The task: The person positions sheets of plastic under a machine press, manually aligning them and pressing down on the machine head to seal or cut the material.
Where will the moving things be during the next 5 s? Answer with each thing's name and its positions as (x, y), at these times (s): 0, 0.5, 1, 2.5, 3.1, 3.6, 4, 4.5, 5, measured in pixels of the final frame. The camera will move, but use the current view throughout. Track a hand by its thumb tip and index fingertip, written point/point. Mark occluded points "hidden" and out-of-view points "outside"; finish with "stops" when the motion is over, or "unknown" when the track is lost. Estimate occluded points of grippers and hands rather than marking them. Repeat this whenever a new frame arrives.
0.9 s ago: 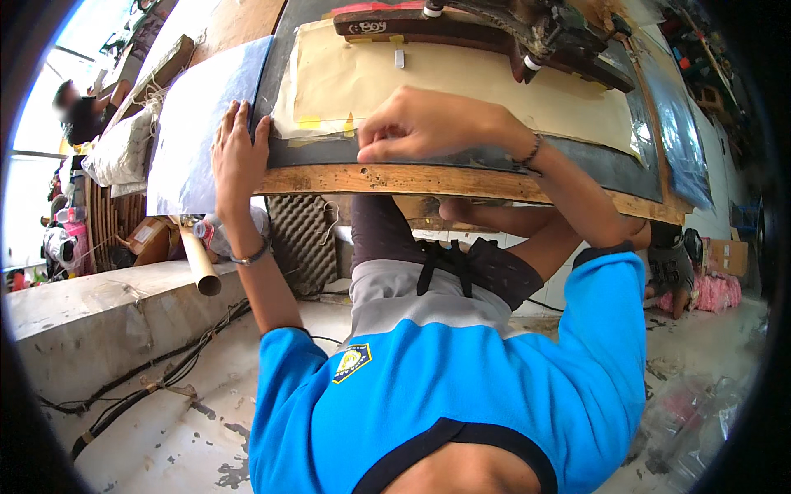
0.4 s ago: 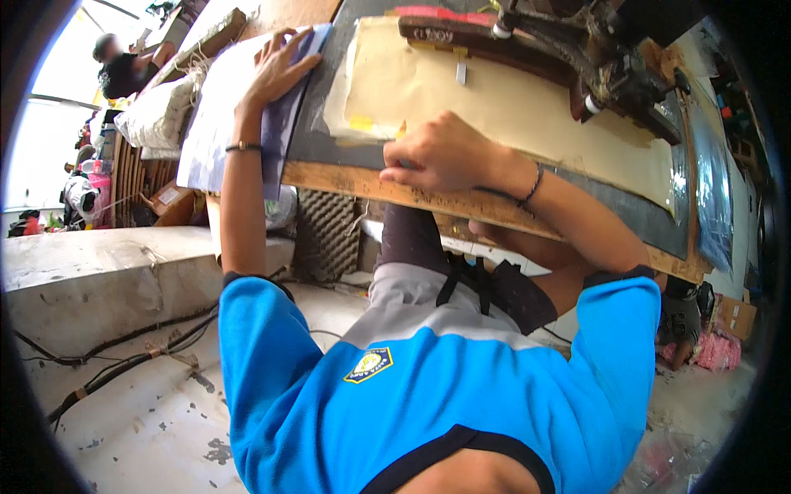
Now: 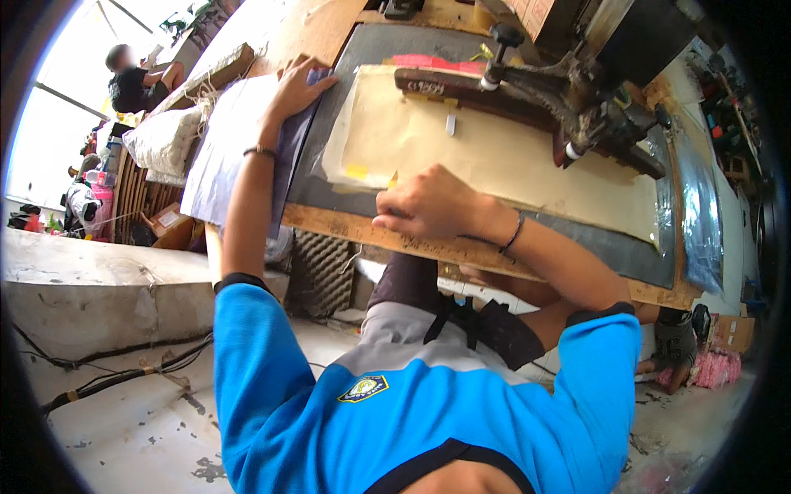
clear plastic sheet: (247, 151) (252, 152) (232, 150) (533, 274) (539, 231) (532, 236) (532, 232) (534, 238) (533, 239)
left hand: (332, 80)/(325, 68) (316, 85)/(314, 80) (208, 78)/(211, 73) (504, 239)/(497, 172) (499, 197)/(474, 137) (489, 190)/(468, 138) (483, 190)/(467, 144) (476, 198)/(466, 154) (473, 202)/(463, 159)
right hand: (379, 226)/(395, 214) (379, 227)/(394, 214) (382, 225)/(397, 214) (606, 256)/(628, 233) (576, 204)/(591, 174) (575, 199)/(591, 168) (576, 195)/(592, 164) (582, 199)/(595, 170) (595, 194)/(594, 177)

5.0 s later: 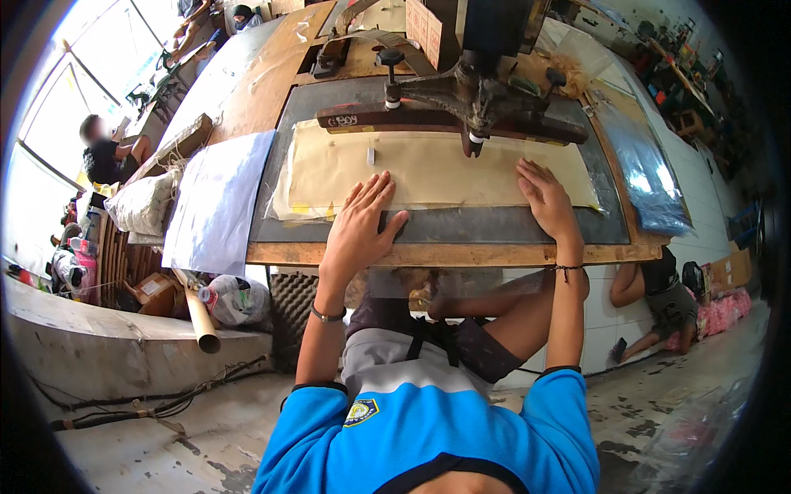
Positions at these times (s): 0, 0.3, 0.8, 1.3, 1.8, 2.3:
left hand: (405, 214)/(390, 181) (406, 212)/(389, 177) (409, 209)/(389, 174) (410, 204)/(389, 170) (403, 205)/(386, 175) (373, 226)/(368, 202)
right hand: (521, 181)/(519, 168) (523, 176)/(519, 171) (520, 177)/(517, 169) (517, 176)/(516, 164) (519, 178)/(518, 166) (547, 190)/(544, 185)

